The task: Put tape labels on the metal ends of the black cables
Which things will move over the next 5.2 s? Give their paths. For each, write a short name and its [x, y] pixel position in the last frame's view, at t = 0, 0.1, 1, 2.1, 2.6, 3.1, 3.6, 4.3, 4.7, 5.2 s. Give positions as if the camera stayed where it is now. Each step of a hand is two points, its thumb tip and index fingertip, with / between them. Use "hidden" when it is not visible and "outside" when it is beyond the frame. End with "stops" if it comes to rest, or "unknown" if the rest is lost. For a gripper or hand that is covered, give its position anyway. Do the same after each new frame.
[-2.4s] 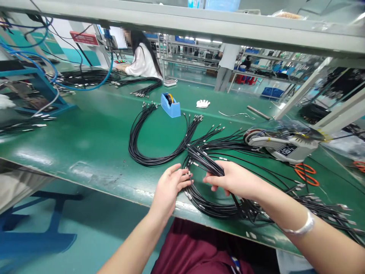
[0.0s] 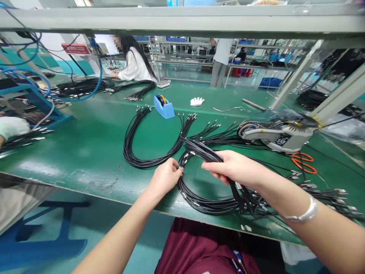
bundle of black cables: [220, 164] [221, 163] [225, 161] [220, 162] [213, 174] [221, 169] [216, 169] [208, 172] [211, 169] [211, 165]
left hand: [182, 169]/[180, 170] [184, 170]/[179, 172] [188, 163]/[187, 166] [190, 175]/[190, 171] [214, 193]/[213, 199] [175, 171]/[184, 170] [186, 165]/[190, 169] [189, 158]/[192, 158] [192, 172]/[196, 175] [210, 200]/[209, 205]
right hand: [204, 168]/[214, 173] [204, 167]/[215, 173] [206, 165]/[214, 172] [202, 171]/[204, 167] [198, 181]/[208, 186] [205, 175]/[208, 178] [203, 178]/[203, 174] [196, 181]/[199, 176] [194, 169]/[197, 175] [196, 166]/[200, 173]

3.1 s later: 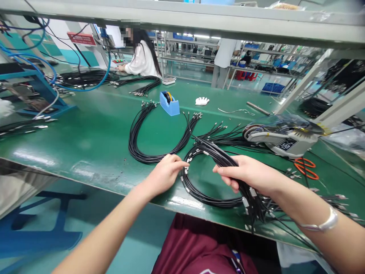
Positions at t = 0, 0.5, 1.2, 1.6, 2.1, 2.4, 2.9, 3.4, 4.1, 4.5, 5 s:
bundle of black cables: [233, 167] [226, 168] [217, 170] [220, 167] [220, 164] [225, 167] [234, 161] [231, 167] [213, 174] stops
left hand: [182, 168]/[190, 167] [194, 162]/[197, 166] [196, 156]/[199, 156] [202, 169]/[205, 172] [220, 198]/[218, 202] [226, 190]/[224, 193] [181, 166]/[181, 170] [186, 174]/[187, 175] unknown
right hand: [216, 173]/[218, 176] [212, 175]/[212, 172] [204, 178]/[208, 173] [203, 166]/[206, 172] [205, 164]/[208, 170] [207, 171]/[214, 176] [215, 164]/[231, 174] [212, 168]/[224, 176] [202, 185]/[202, 178] [202, 187]/[202, 178] [200, 181]/[202, 179]

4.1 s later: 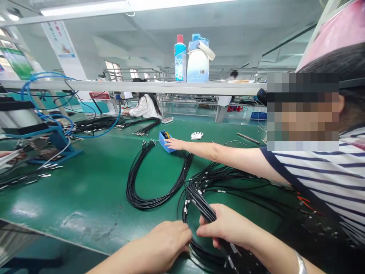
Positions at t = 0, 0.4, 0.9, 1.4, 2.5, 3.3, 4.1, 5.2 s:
bundle of black cables: [213, 221] [214, 221] [214, 222] [214, 223] [233, 201] [233, 199] [230, 202] [226, 207]
right hand: [203, 236]/[203, 228] [204, 239]/[203, 227] [201, 231]/[203, 228] [199, 228]/[206, 235] [215, 204]/[227, 213] [216, 202]/[226, 210] [212, 207]/[218, 211] [209, 211]/[214, 212]

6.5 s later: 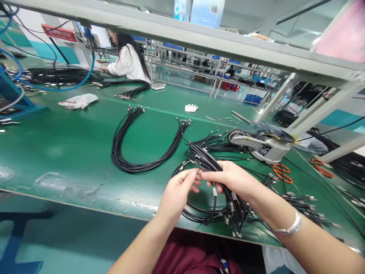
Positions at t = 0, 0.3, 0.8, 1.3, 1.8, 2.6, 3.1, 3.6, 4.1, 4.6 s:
bundle of black cables: [220, 173] [222, 173] [219, 172] [224, 169] [227, 164] [218, 167] stops
left hand: [201, 173]/[206, 177] [200, 164]/[201, 166] [214, 186]/[217, 196] [183, 171]/[182, 173] [185, 164]/[185, 166] [183, 163]/[181, 159] [190, 165]/[189, 166] [201, 175]/[200, 175] [182, 184]/[187, 185] [194, 166]/[192, 170]
right hand: [202, 176]/[207, 179] [206, 178]/[207, 178] [204, 178]/[207, 179] [207, 171]/[217, 180] [210, 164]/[213, 171] [202, 166]/[200, 168] [201, 166]/[199, 168] [198, 169]/[200, 168] [200, 169]/[201, 166] [199, 171]/[201, 170]

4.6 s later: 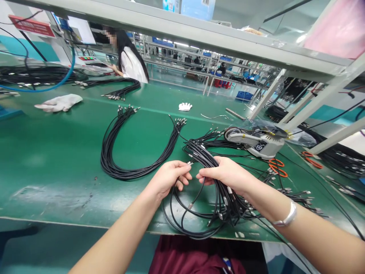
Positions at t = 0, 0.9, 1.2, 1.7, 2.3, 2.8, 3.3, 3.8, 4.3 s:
bundle of black cables: [217, 169] [214, 171] [211, 172] [215, 173] [217, 173] [216, 175] [214, 177] [214, 177] [211, 181]
left hand: [193, 169]/[191, 174] [194, 169]/[196, 174] [196, 185]/[195, 182] [198, 189]/[200, 190] [182, 175]/[184, 172] [198, 170]/[196, 176] [185, 210]/[184, 217] [203, 188]/[200, 194] [176, 181]/[172, 183]
right hand: [200, 174]/[201, 174] [198, 173]/[198, 174] [197, 173]/[199, 174] [197, 174]/[197, 175] [198, 177]/[201, 175] [201, 175]/[202, 177] [198, 175]/[198, 176] [199, 176]/[196, 176] [197, 180]/[202, 185]

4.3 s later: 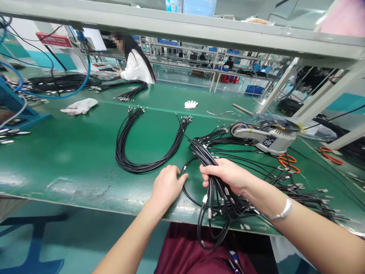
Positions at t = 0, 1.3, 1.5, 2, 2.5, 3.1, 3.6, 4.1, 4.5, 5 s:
bundle of black cables: [214, 172] [210, 172] [215, 173] [228, 173] [249, 174] [315, 175] [299, 166] [225, 163] [222, 157] [245, 147]
single black cable: hidden [182, 182] [182, 182] [182, 182] [191, 198] [183, 192] [188, 202] [177, 194] [177, 206] [196, 207]
left hand: [182, 174]/[179, 176] [192, 210]/[194, 212] [199, 194]/[197, 197] [180, 181]/[178, 183] [193, 172]/[192, 164] [185, 162]/[188, 163] [213, 158]/[214, 160] [206, 159]/[202, 162] [181, 197]/[179, 203] [195, 191]/[198, 187]
right hand: [200, 171]/[205, 176] [196, 172]/[199, 173] [198, 173]/[201, 174] [211, 175]/[211, 170] [231, 176]/[232, 176] [284, 177]/[280, 177] [272, 170]/[275, 173] [212, 165]/[211, 159] [210, 157]/[211, 153] [226, 146]/[226, 142]

